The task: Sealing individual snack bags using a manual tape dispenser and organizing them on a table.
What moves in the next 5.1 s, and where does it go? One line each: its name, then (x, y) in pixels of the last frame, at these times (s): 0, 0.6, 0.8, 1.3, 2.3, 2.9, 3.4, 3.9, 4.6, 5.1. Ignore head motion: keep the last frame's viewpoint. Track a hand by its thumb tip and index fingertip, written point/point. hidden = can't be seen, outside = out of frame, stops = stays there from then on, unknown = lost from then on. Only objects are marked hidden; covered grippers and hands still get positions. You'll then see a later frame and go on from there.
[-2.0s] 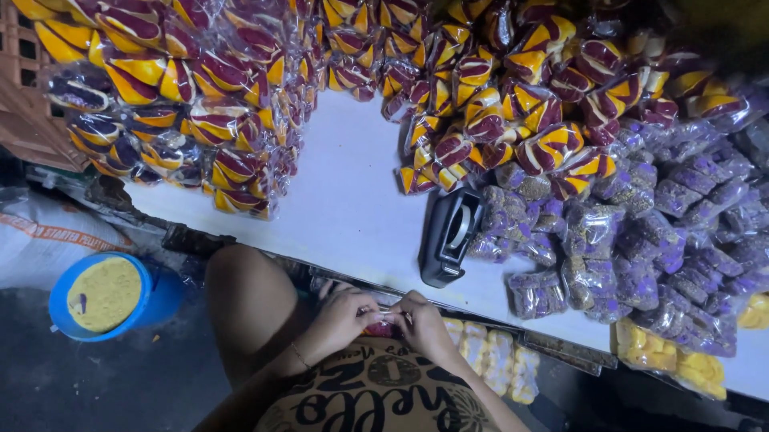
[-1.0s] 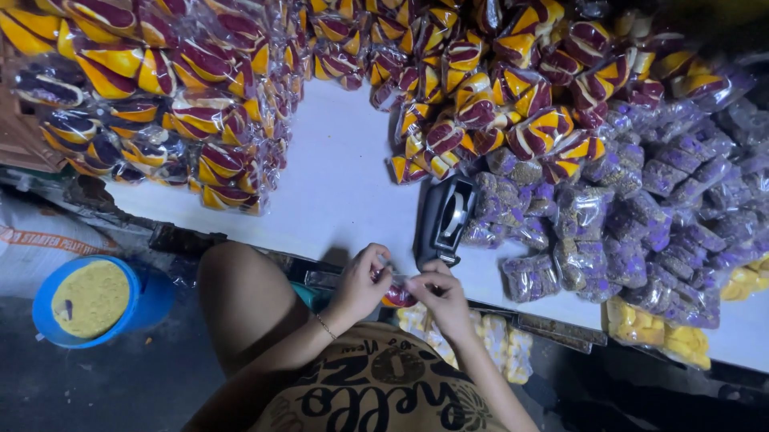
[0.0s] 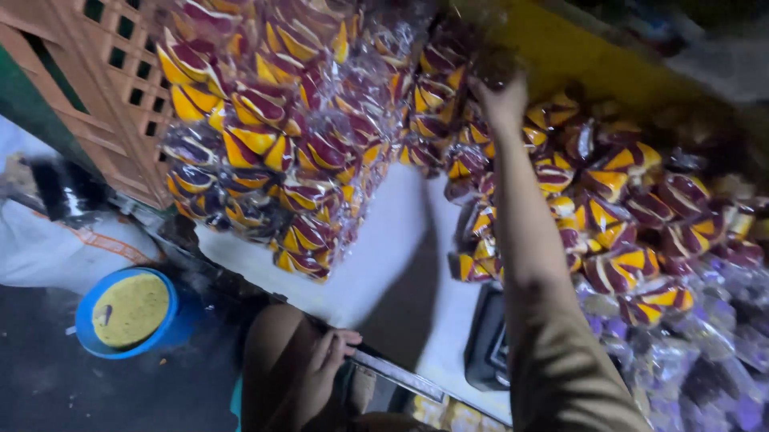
maroon and orange snack bag: (494, 67) (492, 108) (492, 108) (492, 108) hidden hidden hidden hidden hidden hidden
maroon and orange snack bag: hidden (421, 319) (428, 375) (420, 417) outside (455, 407) (453, 410) (488, 105) stops
maroon and orange snack bag: hidden hidden hidden hidden hidden hidden hidden hidden (429, 312) (427, 430)
left hand: (338, 339)/(358, 339) (416, 312)/(407, 294) (420, 348)/(418, 342) (439, 417)/(432, 394) (439, 413)/(425, 412) (454, 382)/(441, 384) (442, 370)/(441, 370) (363, 360)/(368, 359) (409, 307)/(408, 289) (444, 394)/(436, 392)
right hand: (470, 78)/(502, 59) (447, 261)/(442, 270) (446, 354)/(444, 335) (435, 411)/(432, 400) (455, 411)/(467, 422) (490, 414)/(490, 411) outside/(456, 394) (465, 117)/(465, 119) (460, 266)/(455, 278) (433, 430)/(432, 422)

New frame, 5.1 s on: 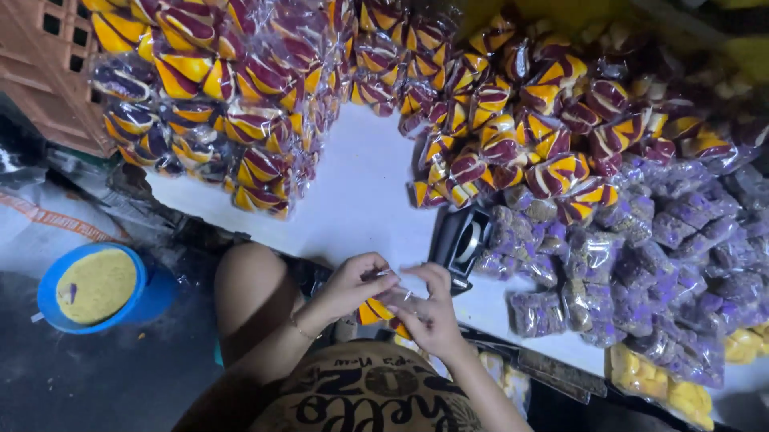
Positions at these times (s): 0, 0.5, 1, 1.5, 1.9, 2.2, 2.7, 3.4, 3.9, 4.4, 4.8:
maroon and orange snack bag: (383, 308) (389, 321) (385, 340) (409, 335) (415, 316) (419, 303) hidden hidden hidden hidden hidden
maroon and orange snack bag: hidden hidden hidden hidden hidden hidden hidden (386, 246) (382, 312) (389, 323) (391, 332)
left hand: (396, 278)/(390, 279) (397, 305)/(400, 304) (388, 324)/(384, 323) (404, 309)/(394, 310) (406, 286)/(397, 290) (413, 281)/(405, 284) (338, 255)/(347, 260) (368, 227)/(367, 224) (399, 265)/(393, 286) (397, 307)/(396, 298) (398, 320)/(394, 319)
right hand: (388, 305)/(387, 301) (396, 290)/(408, 282) (398, 325)/(398, 331) (456, 269)/(459, 272) (431, 309)/(429, 307) (425, 298)/(429, 282) (453, 79)/(469, 63) (407, 211)/(410, 222) (397, 308)/(401, 311) (395, 313)/(406, 297) (406, 312)/(404, 317)

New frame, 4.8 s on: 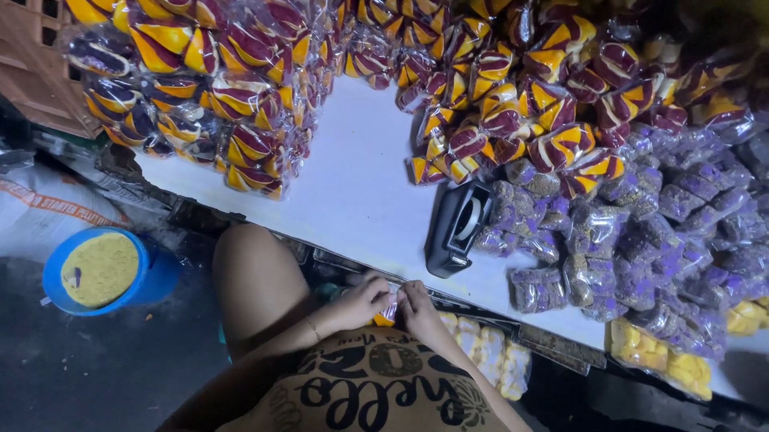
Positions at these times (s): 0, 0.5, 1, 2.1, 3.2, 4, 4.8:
maroon and orange snack bag: (384, 311) (414, 310) (425, 292) hidden hidden hidden hidden
maroon and orange snack bag: (369, 64) (369, 64) (369, 64) (362, 45) (410, 297) (384, 309) (413, 302)
left hand: (391, 300)/(387, 298) (410, 287)/(406, 284) (421, 268)/(421, 267) (313, 234)/(316, 236) (402, 257)/(398, 255) (398, 294)/(396, 285) (410, 277)/(398, 272)
right hand: (399, 291)/(397, 297) (456, 250)/(461, 256) (431, 274)/(438, 259) (387, 41)/(378, 37) (412, 293)/(419, 282) (397, 294)/(403, 286) (453, 248)/(458, 256)

